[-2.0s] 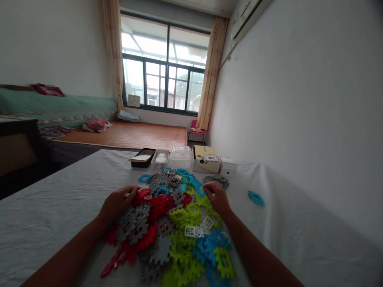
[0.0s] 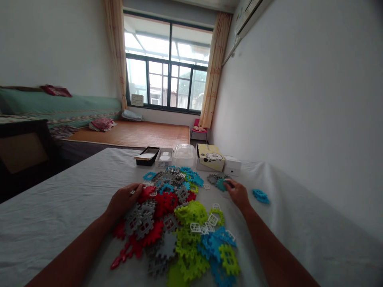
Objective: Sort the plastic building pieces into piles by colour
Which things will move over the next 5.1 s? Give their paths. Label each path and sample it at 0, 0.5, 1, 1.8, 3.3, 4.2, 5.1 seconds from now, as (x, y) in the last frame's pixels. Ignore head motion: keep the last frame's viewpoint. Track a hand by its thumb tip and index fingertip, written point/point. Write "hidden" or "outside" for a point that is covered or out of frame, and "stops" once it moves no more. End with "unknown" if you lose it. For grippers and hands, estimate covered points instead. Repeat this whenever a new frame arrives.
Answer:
blue gear piece: (221, 184) (257, 191) (255, 190) (253, 189) hidden hidden hidden
blue gear piece: hidden hidden hidden (189, 179) (259, 189) (254, 190) hidden
blue gear piece: hidden hidden hidden hidden hidden (190, 179) (261, 184)
right hand: (226, 185)/(225, 183) (263, 188)/(266, 185) unknown

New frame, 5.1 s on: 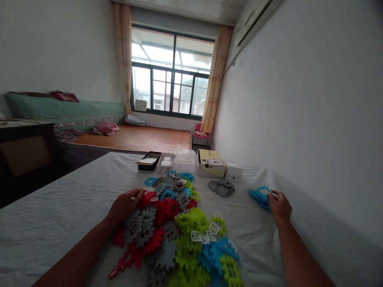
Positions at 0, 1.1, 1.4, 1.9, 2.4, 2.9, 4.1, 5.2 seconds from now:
blue gear piece: hidden hidden hidden (183, 195) (197, 194) (259, 193) (253, 195) hidden
right hand: (269, 193)/(270, 192) (198, 231)/(190, 214) (199, 219)/(193, 217) (190, 200)/(185, 188) (207, 198)/(200, 185) (263, 192)/(266, 192) (194, 199)/(191, 195) unknown

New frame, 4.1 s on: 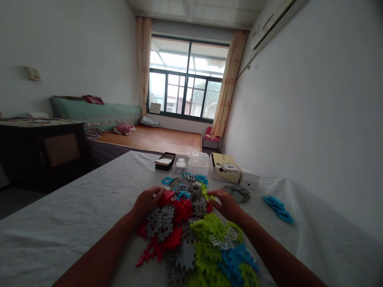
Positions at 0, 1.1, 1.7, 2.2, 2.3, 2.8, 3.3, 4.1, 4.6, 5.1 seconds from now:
lime green gear piece: hidden (201, 224) (201, 224) (203, 224) (203, 227) (216, 209) (257, 213) (301, 243) stops
lime green gear piece: hidden hidden hidden hidden hidden hidden (219, 221) (219, 221) (220, 224) (272, 221)
left hand: (164, 190)/(166, 193) (160, 187)/(162, 188) (157, 186)/(159, 184) (164, 188)/(168, 190) (166, 190)/(170, 191) (168, 192)/(171, 191) stops

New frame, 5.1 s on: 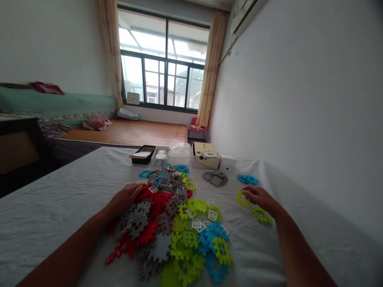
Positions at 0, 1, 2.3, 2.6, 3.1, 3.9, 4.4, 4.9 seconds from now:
lime green gear piece: (244, 199) (260, 210) (260, 210) hidden hidden hidden hidden hidden
lime green gear piece: (198, 206) (198, 207) (253, 206) (253, 206) (253, 206) (253, 206) hidden hidden
lime green gear piece: (214, 214) hidden (212, 209) (213, 208) (212, 210) (211, 210) (245, 191) (248, 197)
left hand: (142, 188)/(147, 186) (142, 188)/(147, 186) (142, 188)/(147, 185) (134, 184)/(140, 182) unknown
right hand: (241, 193)/(240, 194) (204, 214)/(200, 202) (215, 218)/(211, 205) (214, 214)/(212, 206) (216, 213)/(208, 207) (217, 209)/(210, 204) (244, 187)/(242, 190) (230, 191)/(226, 189)

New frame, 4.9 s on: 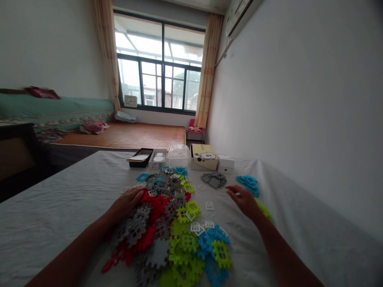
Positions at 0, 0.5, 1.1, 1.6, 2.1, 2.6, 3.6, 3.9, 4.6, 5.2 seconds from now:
lime green gear piece: (247, 198) (251, 205) hidden hidden hidden hidden hidden hidden hidden hidden
lime green gear piece: hidden (197, 210) (250, 200) (249, 206) (249, 206) (249, 206) hidden hidden hidden hidden
lime green gear piece: hidden hidden (190, 213) (190, 214) (203, 202) (205, 206) (236, 191) (249, 206) (248, 208) hidden
lime green gear piece: hidden hidden hidden hidden (190, 218) (190, 218) (190, 218) (190, 218) (198, 211) (246, 207)
right hand: (228, 193)/(225, 190) (200, 217)/(196, 214) (251, 191)/(249, 192) (202, 214)/(194, 205) (207, 212)/(200, 192) (213, 202)/(203, 195) (235, 199)/(231, 186) (250, 202)/(249, 195) (201, 221)/(194, 204) (254, 204)/(253, 197)

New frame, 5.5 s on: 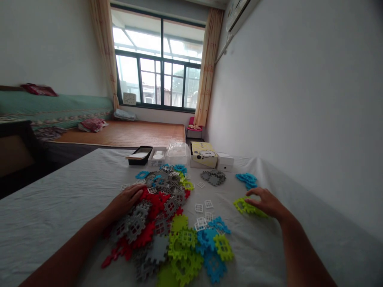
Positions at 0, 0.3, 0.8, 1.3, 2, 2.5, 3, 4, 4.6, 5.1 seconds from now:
lime green gear piece: (223, 247) (222, 246) (224, 218) (248, 205) hidden hidden hidden hidden hidden hidden
blue gear piece: (207, 238) (207, 238) (207, 238) (207, 238) (203, 202) (234, 180) (244, 181) hidden hidden hidden
blue gear piece: hidden hidden hidden hidden (194, 222) (194, 222) (194, 222) (194, 222) (200, 203) (242, 180)
right hand: (245, 199)/(245, 196) (233, 256)/(221, 231) (226, 211)/(226, 211) (221, 223)/(213, 206) (207, 209)/(204, 194) (232, 185)/(232, 179) (212, 205)/(207, 196) (213, 210)/(205, 198) (207, 202)/(201, 199) (246, 180)/(243, 179)

